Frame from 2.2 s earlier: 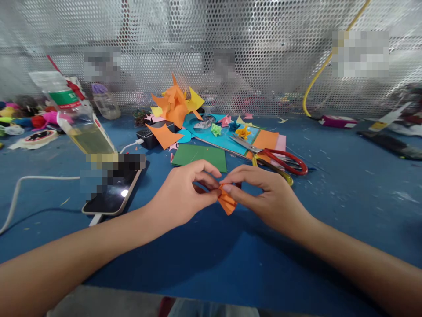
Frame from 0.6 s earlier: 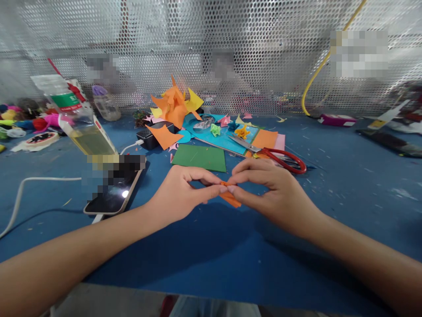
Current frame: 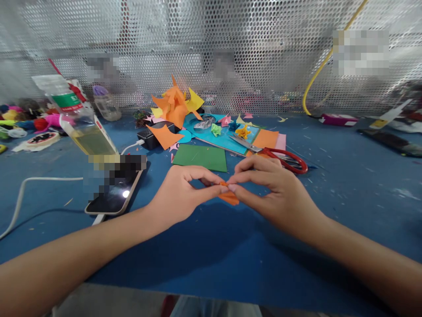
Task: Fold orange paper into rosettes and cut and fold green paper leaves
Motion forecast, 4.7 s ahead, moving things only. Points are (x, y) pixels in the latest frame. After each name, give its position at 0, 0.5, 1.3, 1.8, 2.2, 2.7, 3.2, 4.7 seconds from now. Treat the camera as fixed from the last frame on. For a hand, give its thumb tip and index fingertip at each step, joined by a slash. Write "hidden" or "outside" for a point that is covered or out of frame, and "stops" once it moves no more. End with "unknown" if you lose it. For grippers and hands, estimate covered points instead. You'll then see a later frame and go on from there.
orange paper rosette: (228, 194) (225, 184) (226, 184) (224, 183) (231, 180) (230, 206) (228, 189) (238, 193)
left hand: (228, 187)/(226, 187) (219, 180)/(217, 187) (220, 190)/(221, 190) (221, 193)/(215, 194) (227, 190)/(222, 187) (229, 217)/(223, 210) (219, 189)/(232, 178) (228, 202)/(241, 179)
right hand: (231, 185)/(227, 188) (231, 187)/(229, 184) (231, 186)/(232, 191) (231, 185)/(230, 192) (245, 186)/(239, 189) (267, 214)/(240, 216) (253, 197)/(241, 202) (237, 205)/(243, 190)

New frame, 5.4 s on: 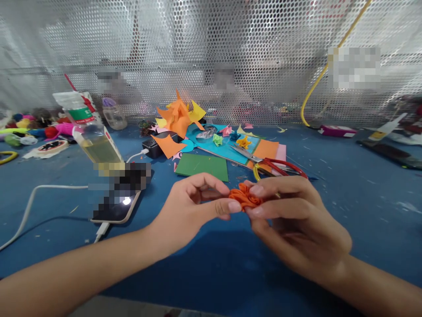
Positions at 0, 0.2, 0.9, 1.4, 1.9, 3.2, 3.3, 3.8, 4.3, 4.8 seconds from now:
orange paper rosette: (245, 196) (246, 197) (262, 212) (250, 210) (241, 211) (236, 211) (235, 211) (236, 212) (235, 207) (236, 207)
left hand: (245, 210)/(227, 194) (239, 206)/(226, 196) (234, 232)/(253, 234) (237, 222)/(240, 201) (238, 213)/(235, 189) (230, 201)/(231, 198) (230, 198)/(233, 204) (228, 199)/(232, 198) (233, 198)/(233, 197) (233, 202)/(236, 201)
right hand: (254, 209)/(252, 214) (250, 204)/(245, 205) (266, 227)/(257, 239) (247, 211)/(251, 206) (238, 197)/(240, 205) (233, 199)/(231, 205) (233, 198)/(232, 206) (234, 198)/(234, 207) (237, 196)/(233, 202) (237, 196)/(236, 204)

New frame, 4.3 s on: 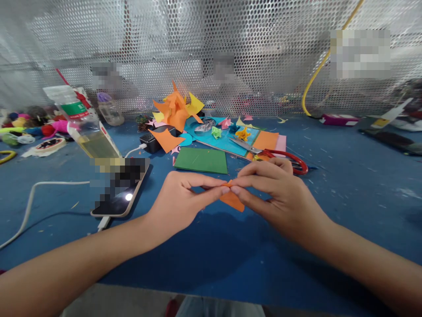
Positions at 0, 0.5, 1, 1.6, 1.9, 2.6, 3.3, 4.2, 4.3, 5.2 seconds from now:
orange paper rosette: (231, 197) (233, 197) (232, 193) (228, 183) (229, 187) (228, 185) (227, 184) (237, 175) (237, 177) (227, 185)
left hand: (230, 188)/(230, 187) (230, 192)/(233, 191) (228, 190)/(237, 184) (233, 196)/(228, 196) (226, 186)/(221, 186) (224, 192)/(222, 189) (222, 193)/(225, 194) (226, 197)/(230, 184) (216, 181)/(220, 172) (220, 193)/(223, 193)
right hand: (233, 187)/(229, 192) (234, 186)/(233, 194) (235, 188)/(236, 196) (234, 189)/(230, 193) (234, 187)/(232, 190) (230, 191)/(230, 193) (232, 191)/(230, 195) (240, 179)/(231, 159) (243, 178)/(235, 162) (235, 191)/(230, 183)

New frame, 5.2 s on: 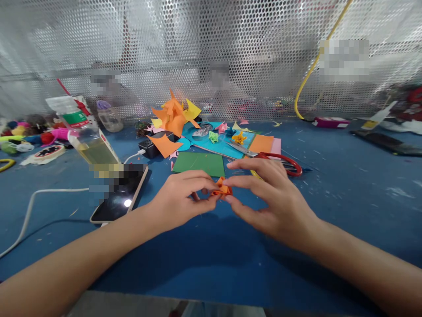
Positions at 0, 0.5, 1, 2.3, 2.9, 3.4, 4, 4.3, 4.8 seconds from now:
orange paper rosette: (223, 188) (225, 196) (224, 199) (226, 208) (227, 199) (226, 198) (224, 193) (222, 193) (226, 189)
left hand: (216, 197)/(219, 196) (217, 196)/(226, 177) (225, 194)/(223, 191) (223, 193)/(226, 196) (222, 193)/(227, 189) (224, 191)/(226, 191) (226, 195)/(226, 197) (226, 203)/(217, 199) (221, 198)/(226, 189)
right hand: (231, 194)/(225, 187) (230, 190)/(230, 196) (228, 191)/(230, 197) (225, 198)/(228, 207) (229, 189)/(230, 195) (229, 191)/(229, 198) (229, 192)/(230, 196) (228, 197)/(226, 204) (232, 190)/(230, 196)

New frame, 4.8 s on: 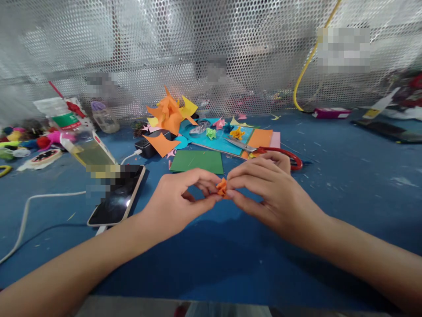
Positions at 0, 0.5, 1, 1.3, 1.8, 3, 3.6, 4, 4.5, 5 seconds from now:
orange paper rosette: (222, 188) (222, 184) (222, 172) (227, 173) (222, 186) (218, 192) (223, 202) (224, 206) stops
left hand: (218, 197)/(222, 187) (214, 193)/(222, 194) (205, 182)/(214, 178) (206, 184)/(220, 182) (213, 190)/(215, 186) (210, 194)/(217, 192) (224, 206)/(218, 199) (220, 198)/(226, 203) (219, 195)/(224, 204) (220, 200)/(224, 207)
right hand: (229, 189)/(227, 194) (229, 188)/(226, 192) (239, 177)/(230, 160) (236, 180)/(229, 163) (234, 184)/(222, 173) (230, 192)/(219, 186) (226, 194)/(229, 204) stops

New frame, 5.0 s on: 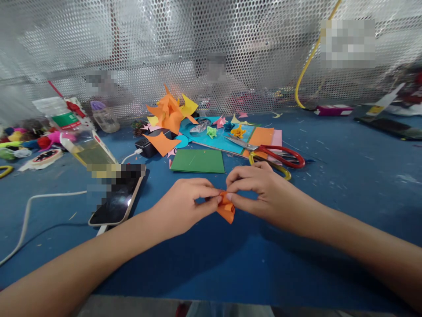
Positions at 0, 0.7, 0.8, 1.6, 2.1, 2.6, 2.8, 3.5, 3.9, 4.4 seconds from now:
orange paper rosette: (226, 207) (223, 195) (221, 188) (221, 181) (228, 186) (223, 194) (224, 193) (224, 203) (224, 196) (219, 193)
left hand: (222, 199)/(226, 206) (220, 200)/(218, 203) (219, 195)/(218, 198) (214, 189)/(213, 190) (215, 192)/(217, 179) (218, 198)/(221, 196) (217, 197)/(226, 181) (221, 196)/(227, 188) (222, 195)/(227, 194) (222, 202)/(221, 202)
right hand: (229, 196)/(231, 204) (228, 195)/(224, 203) (227, 195)/(225, 196) (236, 188)/(229, 174) (231, 189)/(227, 176) (227, 195)/(223, 187) (229, 193)/(225, 187) (227, 193)/(230, 204) (229, 194)/(227, 199) (230, 197)/(225, 201)

